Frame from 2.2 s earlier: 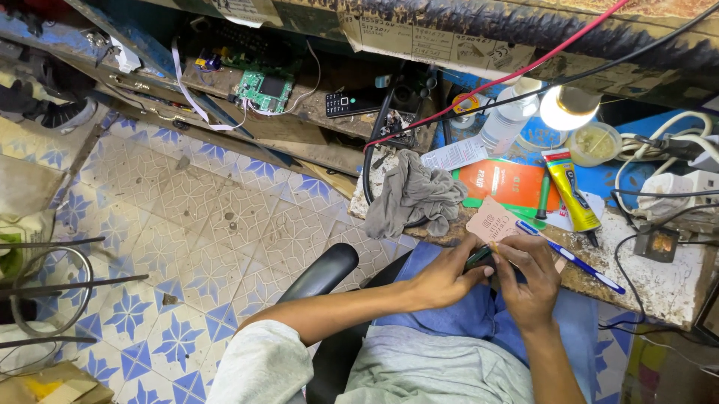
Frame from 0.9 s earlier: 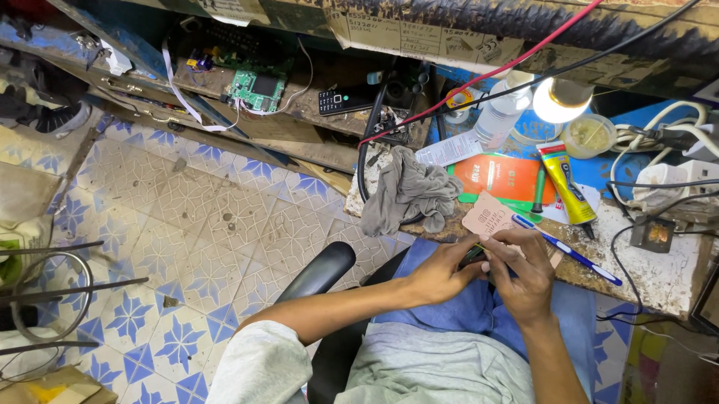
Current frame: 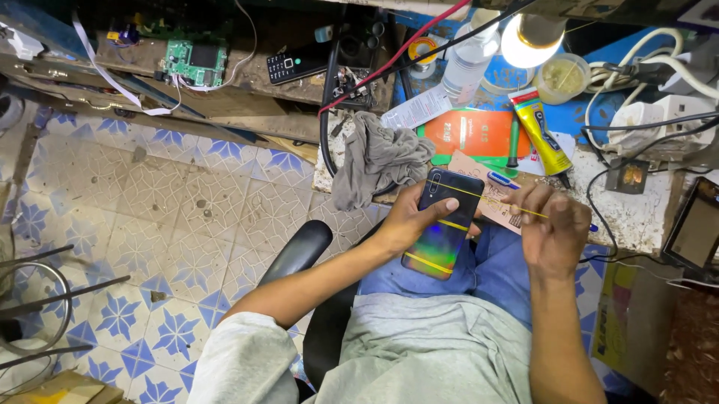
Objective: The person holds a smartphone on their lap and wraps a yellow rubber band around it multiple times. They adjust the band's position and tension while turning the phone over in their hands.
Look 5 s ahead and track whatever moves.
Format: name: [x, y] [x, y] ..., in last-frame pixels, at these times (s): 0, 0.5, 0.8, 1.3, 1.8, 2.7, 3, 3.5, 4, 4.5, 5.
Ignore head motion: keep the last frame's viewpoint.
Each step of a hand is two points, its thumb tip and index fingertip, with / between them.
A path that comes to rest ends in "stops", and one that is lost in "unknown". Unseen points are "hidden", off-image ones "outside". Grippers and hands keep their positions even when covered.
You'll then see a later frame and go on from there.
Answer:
smartphone with iridescent back: [443, 223] [439, 221] [444, 233] [438, 228] [434, 223] [446, 249] [439, 240] [483, 296] [491, 303] [465, 270] [456, 260]
yellow rubber band: [485, 198] [509, 205] [530, 209] [552, 227] [559, 226] [528, 256] [548, 260] [527, 306] [469, 263] [506, 263] [515, 271]
left hand: [457, 204]/[464, 194] [447, 194]/[462, 191] [451, 205]/[463, 201] [444, 196]/[456, 191] [438, 189]/[449, 187] [455, 225]/[461, 219] [444, 216]/[459, 203] [479, 310]/[470, 298] [477, 310]/[480, 293] [473, 270]/[491, 243] [467, 252]/[479, 235]
right hand: [561, 201]/[549, 234] [621, 235]/[590, 242] [624, 256]/[685, 240] outside/[716, 200] outside [649, 281]/[555, 246] [705, 305]/[586, 251] [543, 289]/[492, 249] [432, 265]/[417, 242] [532, 275]/[470, 229] [566, 298]/[502, 227]

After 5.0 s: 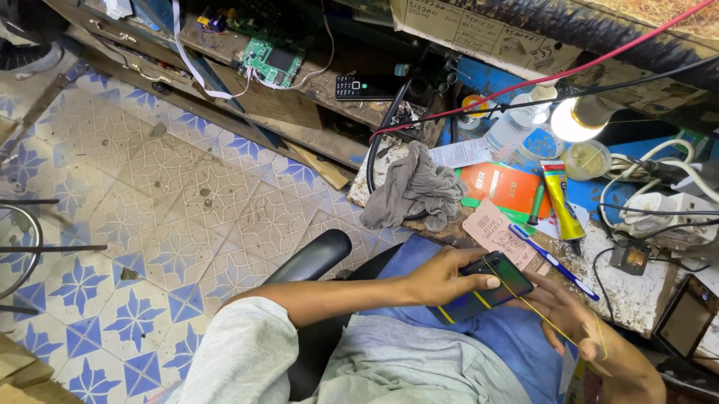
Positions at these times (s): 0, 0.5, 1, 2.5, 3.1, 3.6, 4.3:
smartphone with iridescent back: [481, 288] [499, 325] [502, 355] [469, 269] [471, 283] [495, 296] [497, 310]
yellow rubber band: [535, 311] [527, 332] [502, 320] [553, 290] [558, 298] [529, 319] [500, 309]
left hand: [496, 282]/[506, 272] [488, 333]/[486, 324] [486, 357]/[482, 345] [477, 240]/[489, 233] [479, 255]/[490, 246] [497, 303]/[494, 295] [495, 316]/[482, 310]
right hand: [585, 341]/[521, 271] [495, 352]/[480, 279] [471, 301]/[455, 287] [714, 394]/outside outside/[701, 291] [588, 333]/[536, 259] [517, 304]/[502, 314]

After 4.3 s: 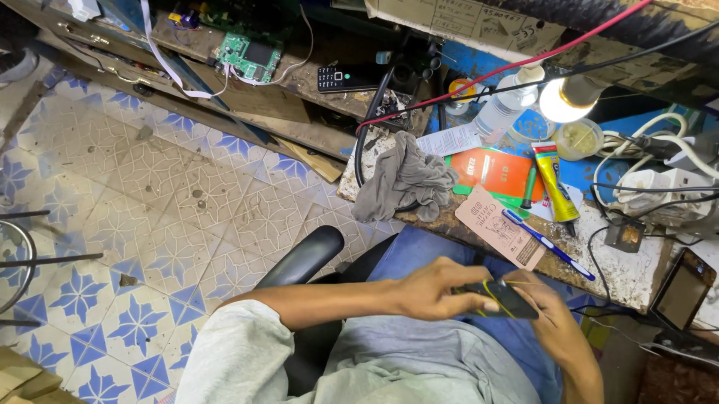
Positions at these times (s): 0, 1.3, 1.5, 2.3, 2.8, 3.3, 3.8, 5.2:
smartphone with iridescent back: [494, 300] [479, 269] [484, 281] [491, 312] [502, 304] [487, 299] [486, 287] [494, 309]
yellow rubber band: [498, 299] [529, 273] [527, 282] [501, 300] [509, 302] [501, 292] [520, 282] [507, 308]
left hand: [491, 307]/[479, 302] [483, 248]/[494, 234] [489, 263]/[485, 261] [490, 326]/[498, 308] [507, 300]/[495, 299] [506, 287]/[497, 289] [495, 265]/[500, 265] [479, 315]/[492, 304]
right hand: [514, 291]/[500, 302] [612, 310]/[618, 279] [603, 302]/[613, 272] [491, 288]/[472, 276] [533, 322]/[511, 328] [497, 299]/[490, 285] [575, 325]/[560, 349] [502, 318]/[491, 301]

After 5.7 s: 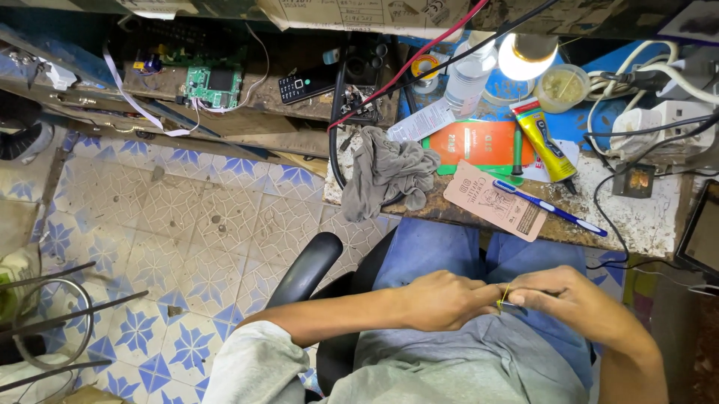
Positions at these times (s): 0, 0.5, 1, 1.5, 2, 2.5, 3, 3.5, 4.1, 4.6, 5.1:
smartphone with iridescent back: [503, 301] [461, 254] [476, 239] [473, 249] [459, 249] [460, 211] [455, 152] [453, 175] [448, 180] stops
yellow rubber band: [502, 297] [469, 227] [478, 209] [473, 217] [458, 217] [459, 177] [456, 112] [454, 141] [450, 150] stops
left hand: [491, 315]/[494, 297] [457, 230]/[470, 217] [454, 227]/[468, 233] [465, 243]/[476, 190] [463, 230]/[460, 191] [441, 197]/[426, 157] [418, 185]/[409, 147] [425, 192]/[417, 159] [417, 184]/[421, 159] [420, 184]/[424, 158] [423, 182]/[424, 155]
right hand: [507, 299]/[503, 310] [503, 260]/[496, 248] [499, 249]/[489, 232] [495, 248]/[476, 236] [477, 255]/[464, 228] [477, 224]/[454, 192] [487, 149]/[453, 128] [485, 173]/[447, 151] [478, 186]/[445, 161] stops

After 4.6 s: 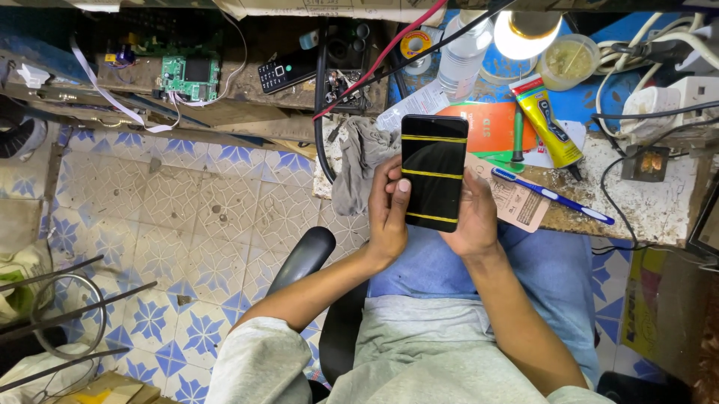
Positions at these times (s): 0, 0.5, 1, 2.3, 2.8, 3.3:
smartphone with iridescent back: [433, 173] [432, 174] [431, 174] [439, 178] [430, 177] [409, 192]
yellow rubber band: [434, 138] [433, 139] [431, 139] [442, 144] [429, 145] [393, 164]
left hand: [401, 179]/[405, 151] [403, 177]/[404, 148] [402, 176]/[401, 147] [406, 189]/[404, 155] [407, 188]/[398, 153] [401, 183]/[390, 142]
right hand: [466, 172]/[426, 149] [462, 172]/[431, 147] [464, 174]/[440, 146] [471, 175]/[439, 155] [461, 178]/[426, 151] [429, 199]/[399, 163]

